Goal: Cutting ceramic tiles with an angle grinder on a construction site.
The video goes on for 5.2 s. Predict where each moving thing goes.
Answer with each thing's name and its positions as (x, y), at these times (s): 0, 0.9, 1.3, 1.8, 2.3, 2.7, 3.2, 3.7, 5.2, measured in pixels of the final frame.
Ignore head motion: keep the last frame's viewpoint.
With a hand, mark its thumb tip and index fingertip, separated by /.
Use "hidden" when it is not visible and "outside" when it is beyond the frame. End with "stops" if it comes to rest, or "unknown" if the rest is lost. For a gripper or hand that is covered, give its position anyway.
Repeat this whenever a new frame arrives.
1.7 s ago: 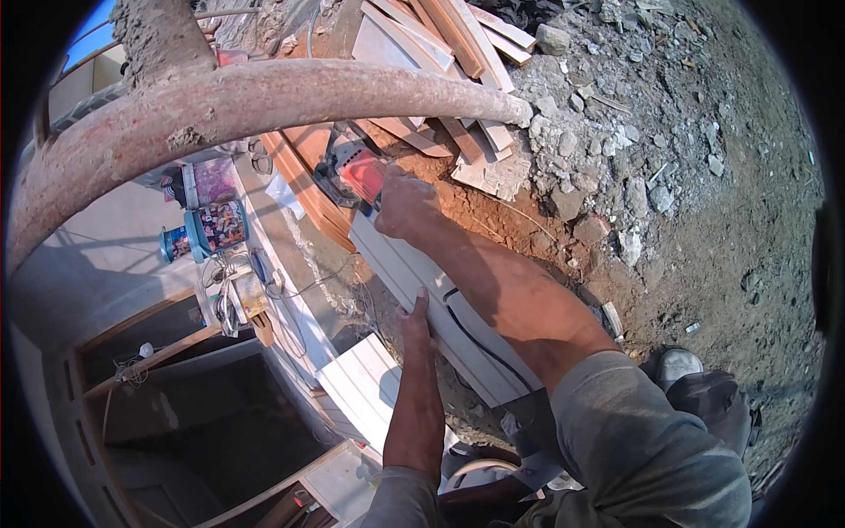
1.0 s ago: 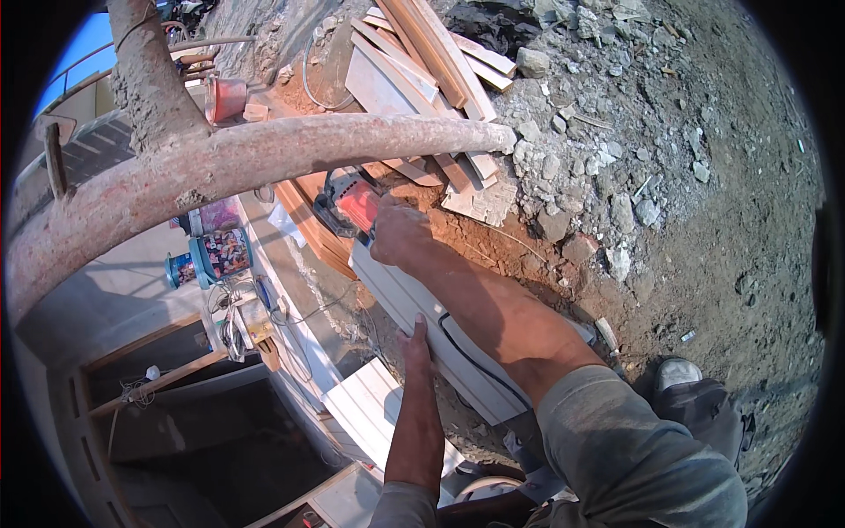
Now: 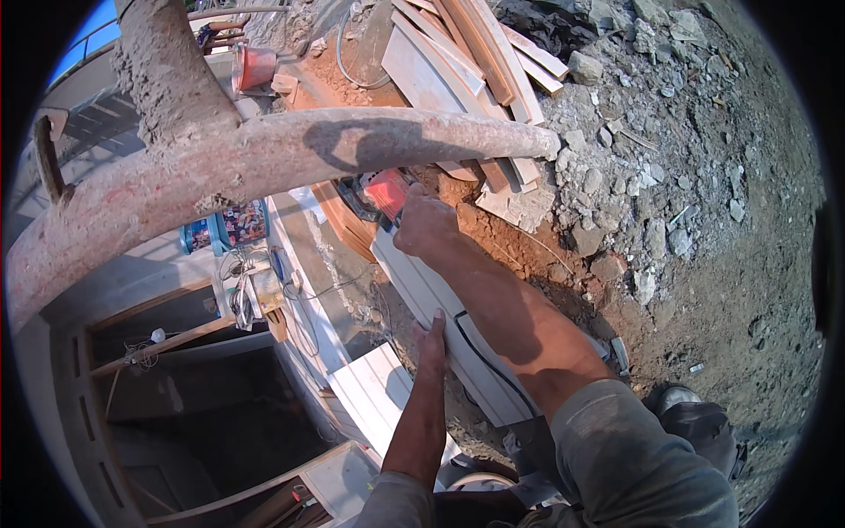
long white grooved ceramic tile: (449, 315) (444, 318) (443, 318) (441, 318) (422, 316) (411, 316) (415, 320) (415, 319) (425, 315)

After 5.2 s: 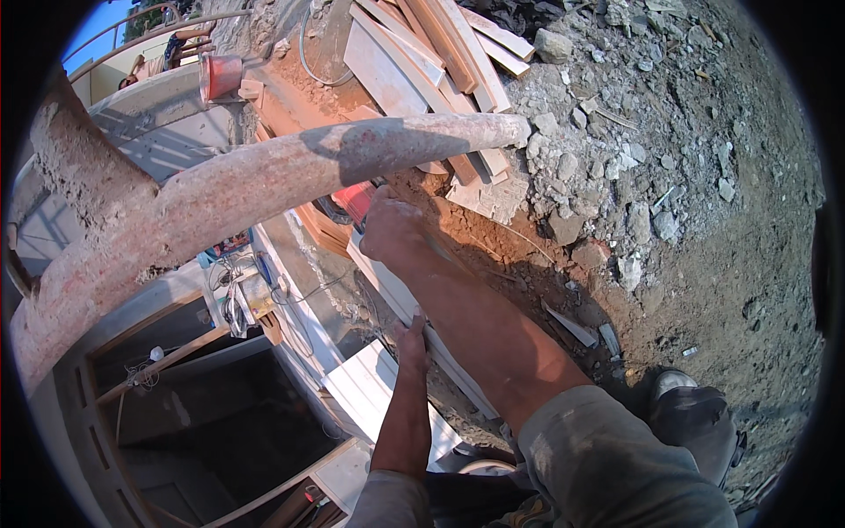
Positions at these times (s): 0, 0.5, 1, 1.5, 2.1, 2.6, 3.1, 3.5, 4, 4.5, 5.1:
red angle grinder: (354, 199) (355, 200) (355, 199) (355, 201) (357, 200) (357, 201) (356, 204) (359, 204) (362, 205) (365, 209) (370, 212)
long white grooved ceramic tile: (412, 309) (414, 308) (414, 306) (415, 306) (416, 306) (417, 306) (417, 308) (421, 307) (423, 306) (427, 308) (431, 307)
right hand: (372, 239)/(391, 199) (372, 239)/(394, 200) (374, 240)/(393, 203) (376, 242)/(393, 206) (375, 244)/(394, 207) (377, 246)/(394, 209) (380, 247)/(397, 211) (381, 248)/(400, 212) (384, 249)/(402, 212) (389, 254)/(406, 217) (393, 260)/(410, 221)

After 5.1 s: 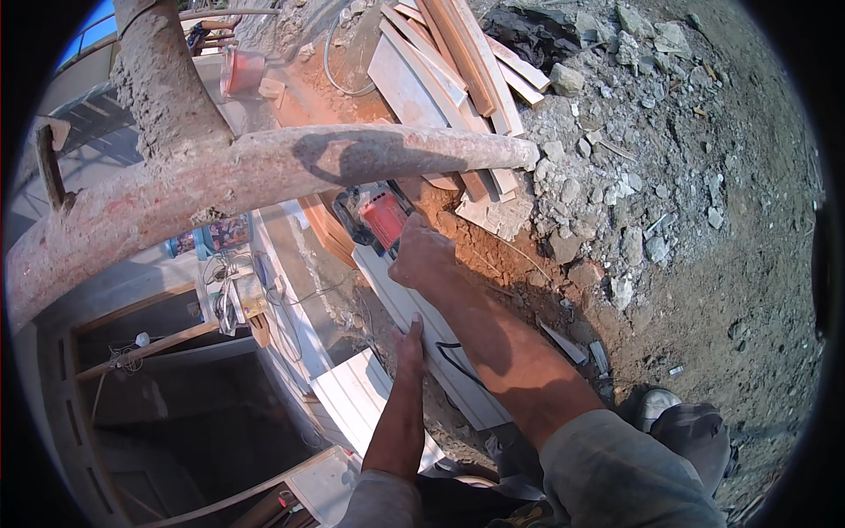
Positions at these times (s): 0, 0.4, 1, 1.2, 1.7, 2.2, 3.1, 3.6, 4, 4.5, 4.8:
red angle grinder: (382, 218) (378, 216) (375, 217) (378, 218) (380, 219) (380, 221) (387, 227) (388, 229) (390, 233) stops
long white grooved ceramic tile: (428, 318) (404, 318) (382, 320) (386, 320) (388, 319) (391, 319) (400, 320) (401, 321) (402, 321) (405, 319) (416, 333)
right hand: (399, 266)/(419, 230) (396, 270)/(418, 231) (391, 260)/(412, 232) (393, 269)/(415, 232) (395, 272)/(419, 233) (393, 270)/(419, 235) (405, 280)/(427, 242) (404, 282)/(427, 244) (407, 284)/(430, 245) stops

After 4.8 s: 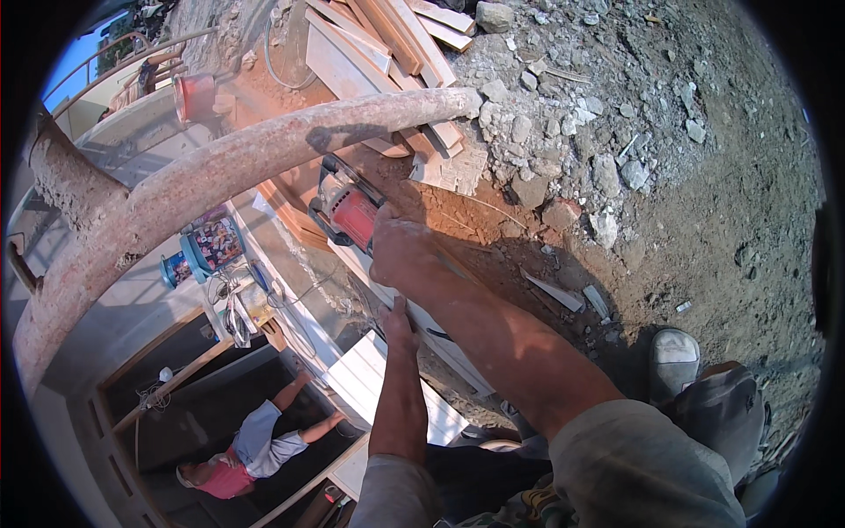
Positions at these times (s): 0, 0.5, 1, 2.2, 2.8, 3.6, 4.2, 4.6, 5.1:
red angle grinder: (354, 215) (355, 216) (356, 219) (362, 224) (366, 227) (367, 230) (370, 231) stops
long white grooved ceramic tile: (408, 306) (413, 307) (415, 308) (419, 309) (421, 309) (422, 310) (425, 309) stops
right hand: (380, 265)/(396, 221) (384, 268)/(399, 222) (386, 271)/(402, 225) (397, 275)/(411, 228) (400, 278)/(413, 232) (403, 279)/(414, 234) (405, 280)/(416, 236) stops

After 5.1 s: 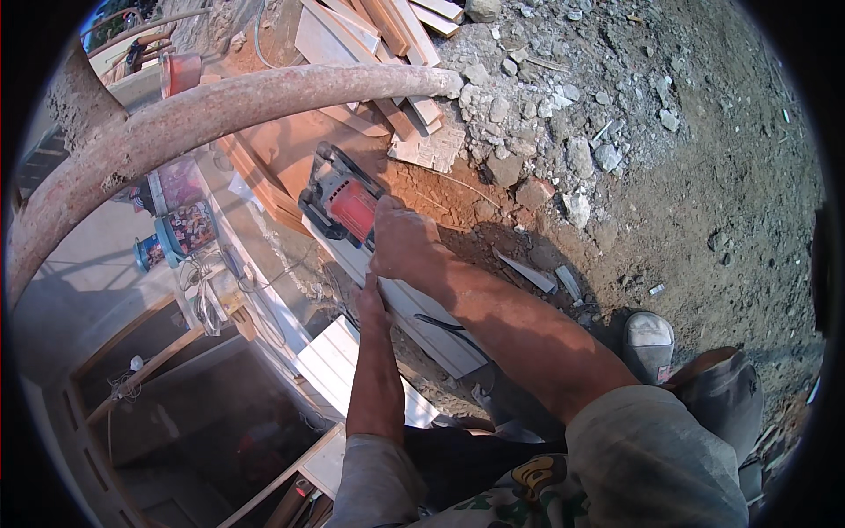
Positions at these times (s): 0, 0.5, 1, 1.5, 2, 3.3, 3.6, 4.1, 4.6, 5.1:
red angle grinder: (351, 209) (349, 212) (357, 214) (358, 217) (361, 219) (369, 224) (368, 228) (369, 231) (375, 231) (380, 237)
right hand: (381, 263)/(396, 215) (380, 262)/(396, 216) (384, 267)/(401, 220) (389, 265)/(403, 226) (394, 262)/(403, 230) (391, 276)/(406, 233) (391, 278)/(407, 237) (390, 278)/(408, 239) (402, 276)/(412, 243) (414, 283)/(421, 250)

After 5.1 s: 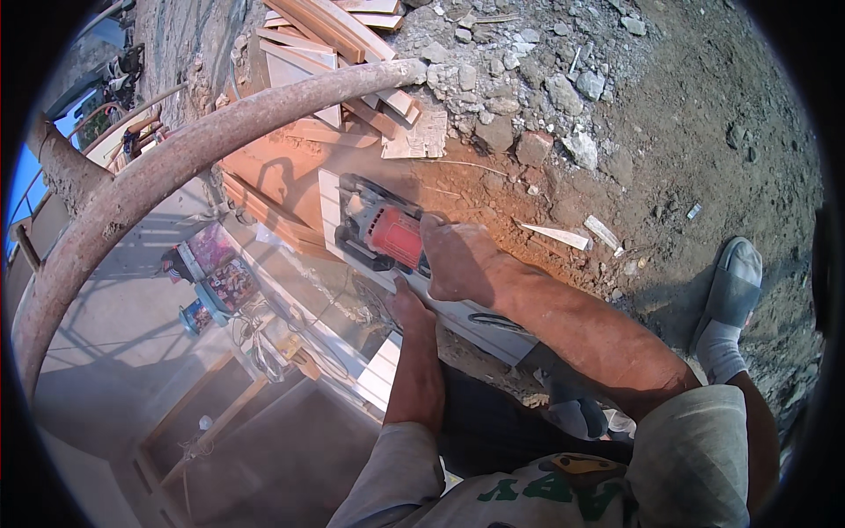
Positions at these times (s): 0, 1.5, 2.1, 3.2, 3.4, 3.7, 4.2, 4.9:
red angle grinder: (395, 235) (408, 240) (413, 244) (416, 247) (421, 247) (422, 248) (423, 250) (429, 252)
right hand: (440, 273)/(439, 238) (454, 283)/(455, 244) (460, 283)/(459, 246) (462, 293)/(463, 249) (466, 293)/(466, 250) (468, 293)/(469, 252) (473, 296)/(472, 256) (477, 294)/(474, 257)

